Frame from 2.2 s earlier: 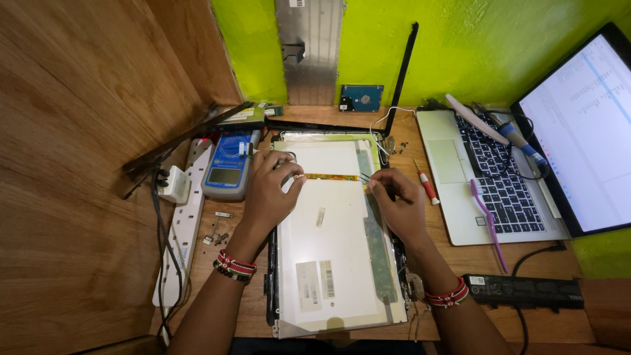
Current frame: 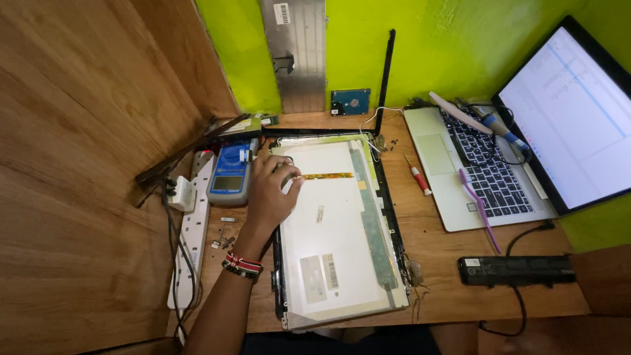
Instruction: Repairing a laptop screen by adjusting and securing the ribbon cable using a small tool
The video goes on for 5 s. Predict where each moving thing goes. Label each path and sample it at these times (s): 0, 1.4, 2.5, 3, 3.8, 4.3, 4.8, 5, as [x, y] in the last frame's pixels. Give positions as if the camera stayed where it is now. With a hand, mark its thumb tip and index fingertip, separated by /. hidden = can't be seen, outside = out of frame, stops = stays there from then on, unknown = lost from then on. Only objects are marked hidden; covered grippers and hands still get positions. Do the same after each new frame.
black tweezers: hidden hidden [410, 162] [402, 164] [398, 161] [397, 165] [392, 162] [391, 164]

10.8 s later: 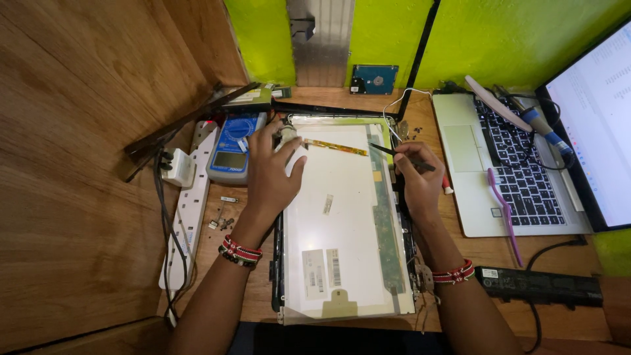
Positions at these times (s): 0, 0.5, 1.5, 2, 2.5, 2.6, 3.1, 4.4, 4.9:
left hand: [301, 157]/[301, 141] [300, 158]/[302, 133] [309, 160]/[311, 157] [307, 161]/[306, 158] [303, 151]/[302, 154] [302, 150]/[301, 152] [298, 153]/[308, 147] stops

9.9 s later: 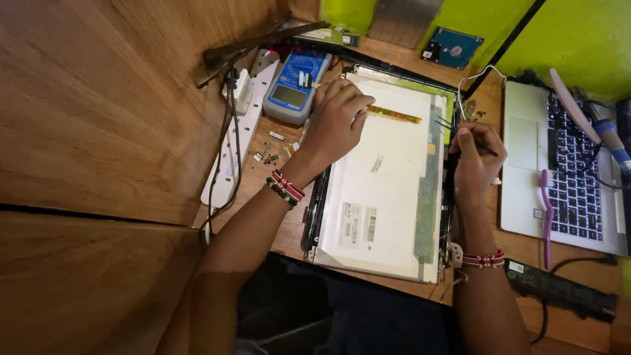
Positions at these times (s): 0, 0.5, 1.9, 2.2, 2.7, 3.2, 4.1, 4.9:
black tweezers: [465, 136] [466, 136] [468, 139] [468, 138] [467, 136] [468, 136] [478, 145] [485, 146]
right hand: [461, 129]/[458, 128] [462, 128]/[460, 129] [464, 131]/[461, 133] [464, 132]/[462, 130] [461, 128]/[460, 126] [463, 128]/[460, 125] [474, 127]/[463, 124] [484, 130]/[480, 124]

